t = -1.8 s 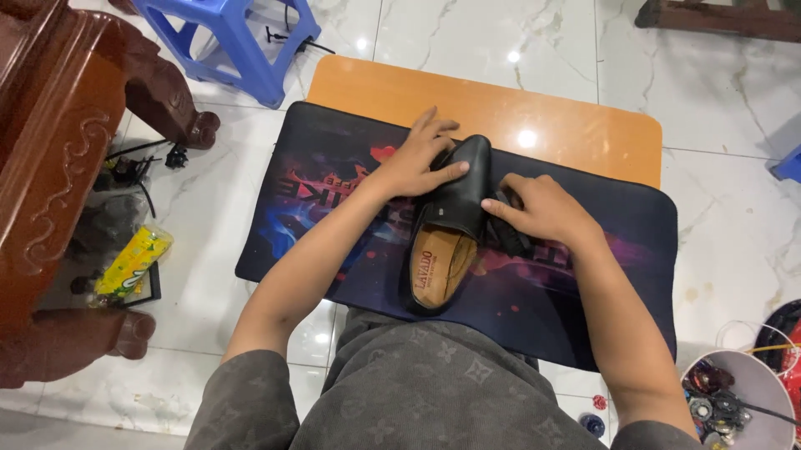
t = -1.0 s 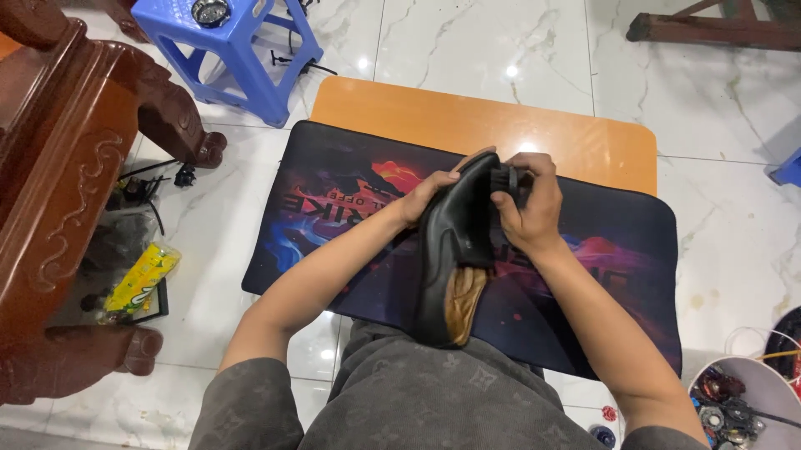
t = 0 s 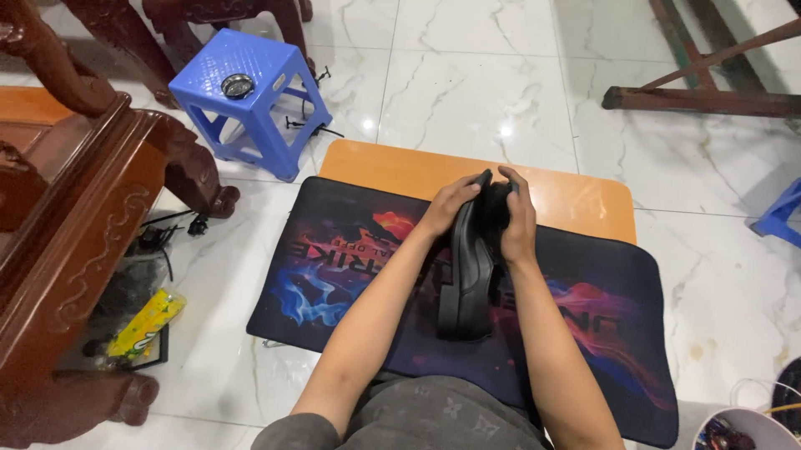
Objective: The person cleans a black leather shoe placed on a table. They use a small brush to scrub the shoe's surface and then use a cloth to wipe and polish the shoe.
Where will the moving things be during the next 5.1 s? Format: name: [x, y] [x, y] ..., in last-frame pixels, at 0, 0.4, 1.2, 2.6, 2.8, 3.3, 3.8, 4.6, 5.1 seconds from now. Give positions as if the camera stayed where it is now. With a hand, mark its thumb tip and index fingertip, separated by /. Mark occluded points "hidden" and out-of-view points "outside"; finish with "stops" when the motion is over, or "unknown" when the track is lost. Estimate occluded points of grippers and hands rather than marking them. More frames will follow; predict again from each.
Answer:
small black shoe brush: [498, 206] [490, 203] [484, 210] [483, 236] [487, 221] [484, 221] [489, 207] stops
left hand: [481, 184]/[486, 175] [474, 181]/[478, 171] [466, 175]/[464, 164] [470, 180]/[467, 169] [472, 180]/[467, 170] [471, 180]/[469, 171] [472, 180]/[470, 170] [475, 180]/[473, 171] [478, 187]/[482, 179]
right hand: [512, 190]/[503, 167] [479, 202]/[492, 172] [486, 218]/[493, 189] [486, 257]/[493, 230] [491, 231]/[505, 226] [490, 230]/[507, 228] [490, 213]/[505, 221] [489, 224]/[503, 211] [501, 204]/[512, 203]

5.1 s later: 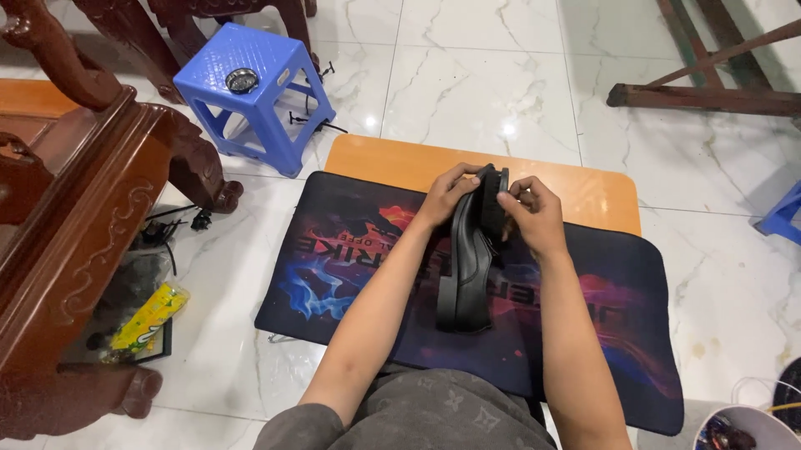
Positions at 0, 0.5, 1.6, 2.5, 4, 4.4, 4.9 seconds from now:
small black shoe brush: [496, 199] [495, 189] [490, 185] [486, 192] [490, 191] [491, 196] [481, 211]
right hand: [503, 195]/[513, 194] [492, 204]/[509, 171] [486, 199]/[504, 163] [482, 208]/[496, 170] [479, 200]/[495, 173] [476, 204]/[493, 177] [469, 226]/[479, 190]

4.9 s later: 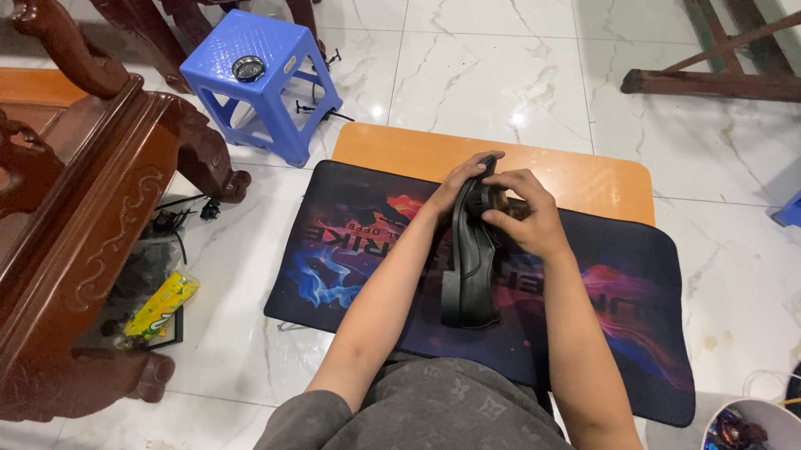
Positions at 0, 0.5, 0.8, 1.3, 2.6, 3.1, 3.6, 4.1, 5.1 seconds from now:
small black shoe brush: [489, 200] [500, 208] [498, 214] [494, 208] [491, 192] [496, 181] [500, 182] [492, 185] [499, 178]
right hand: [477, 215]/[487, 179] [494, 220]/[496, 191] [494, 230]/[490, 197] [494, 220]/[492, 191] [487, 202]/[496, 175] [491, 186]/[504, 167] [490, 184]/[510, 162] [488, 193]/[502, 170] [497, 182]/[516, 166]

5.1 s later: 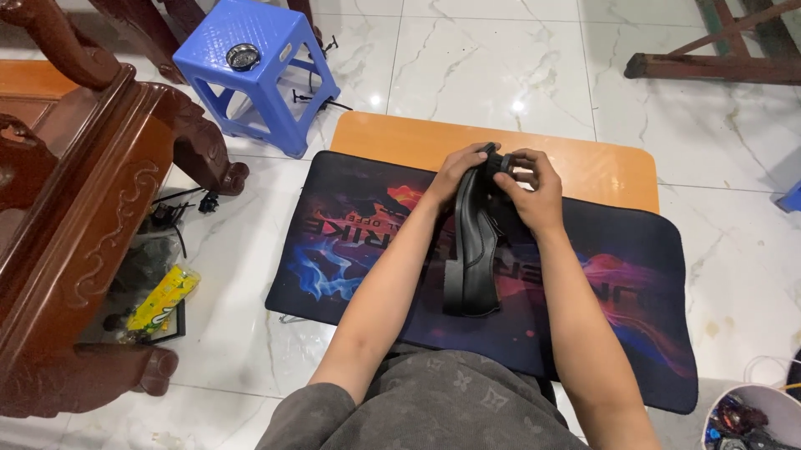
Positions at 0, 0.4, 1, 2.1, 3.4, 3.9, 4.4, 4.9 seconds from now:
small black shoe brush: [499, 167] [501, 163] [489, 173] [480, 182] [491, 176] [484, 175] [485, 174] [496, 164]
right hand: [497, 172]/[517, 154] [497, 169]/[517, 151] [480, 189]/[500, 151] [467, 200]/[485, 157] [486, 187]/[501, 160] [480, 192]/[491, 155] [479, 192]/[492, 158] [493, 169]/[504, 146]

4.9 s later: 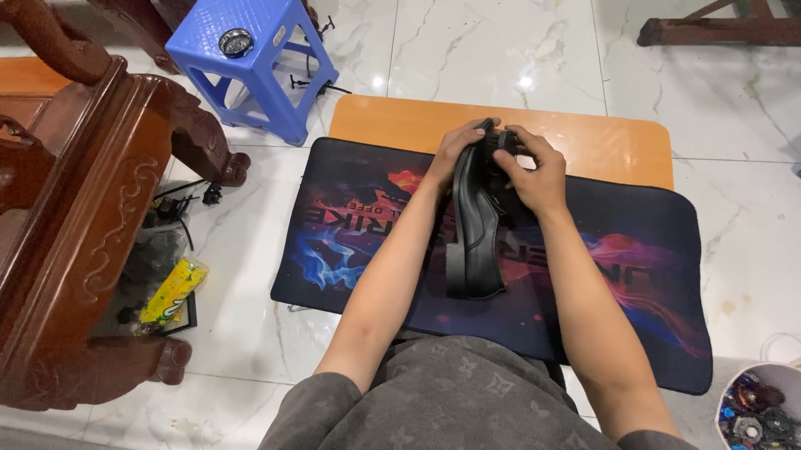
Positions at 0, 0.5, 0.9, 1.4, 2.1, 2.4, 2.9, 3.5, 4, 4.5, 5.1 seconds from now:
black leather shoe: [476, 214] [482, 216] [482, 215] [473, 214] [484, 231] [488, 230] [492, 231] [483, 235] stops
small black shoe brush: [499, 148] [498, 144] [499, 142] [504, 136] [525, 143] [523, 156] [518, 159] [523, 148] [521, 149] [518, 149] [516, 153]
left hand: [481, 129]/[497, 120] [482, 127]/[496, 120] [481, 126]/[496, 120] [487, 132]/[505, 121] [515, 156]/[508, 107] [508, 154]/[510, 114] [499, 148]/[513, 131] [499, 157]/[513, 134] [502, 159]/[516, 133] [497, 157]/[514, 131] [496, 156]/[511, 128]
right hand: [496, 153]/[508, 128] [493, 156]/[510, 120] [494, 151]/[510, 119] [505, 143]/[522, 117] [541, 129]/[532, 115] [544, 133]/[521, 133] [536, 138]/[528, 152] [534, 139]/[541, 139] [530, 143]/[543, 140] [520, 151]/[538, 134] [518, 145]/[536, 140]

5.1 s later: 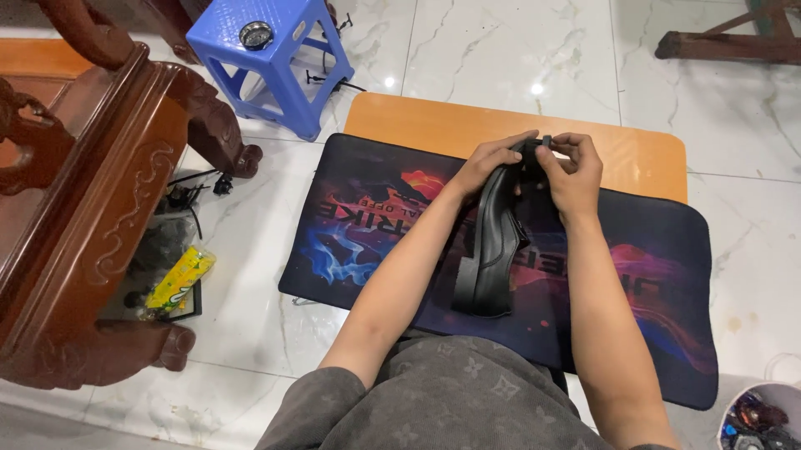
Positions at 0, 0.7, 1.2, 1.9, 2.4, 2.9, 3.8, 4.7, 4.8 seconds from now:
black leather shoe: [494, 233] [491, 227] [484, 228] [485, 232] [468, 213] [471, 213] [476, 221] [489, 227] [491, 230]
small black shoe brush: [537, 155] [536, 155] [533, 154] [514, 162] [506, 165] [509, 164] [501, 187] [499, 186] [505, 194]
left hand: [518, 157]/[534, 130] [512, 152]/[533, 124] [504, 148]/[528, 122] [487, 165]/[506, 130] [467, 152]/[481, 104] [469, 152]/[477, 104] [474, 152]/[481, 120] [491, 127]/[494, 127] [495, 128]/[495, 134]
right hand: [541, 147]/[558, 143] [547, 147]/[555, 137] [540, 154]/[554, 136] [517, 150]/[530, 142] [505, 173]/[521, 142] [510, 164]/[524, 147] [491, 195]/[494, 167] [493, 198]/[507, 170] [495, 210]/[503, 177]

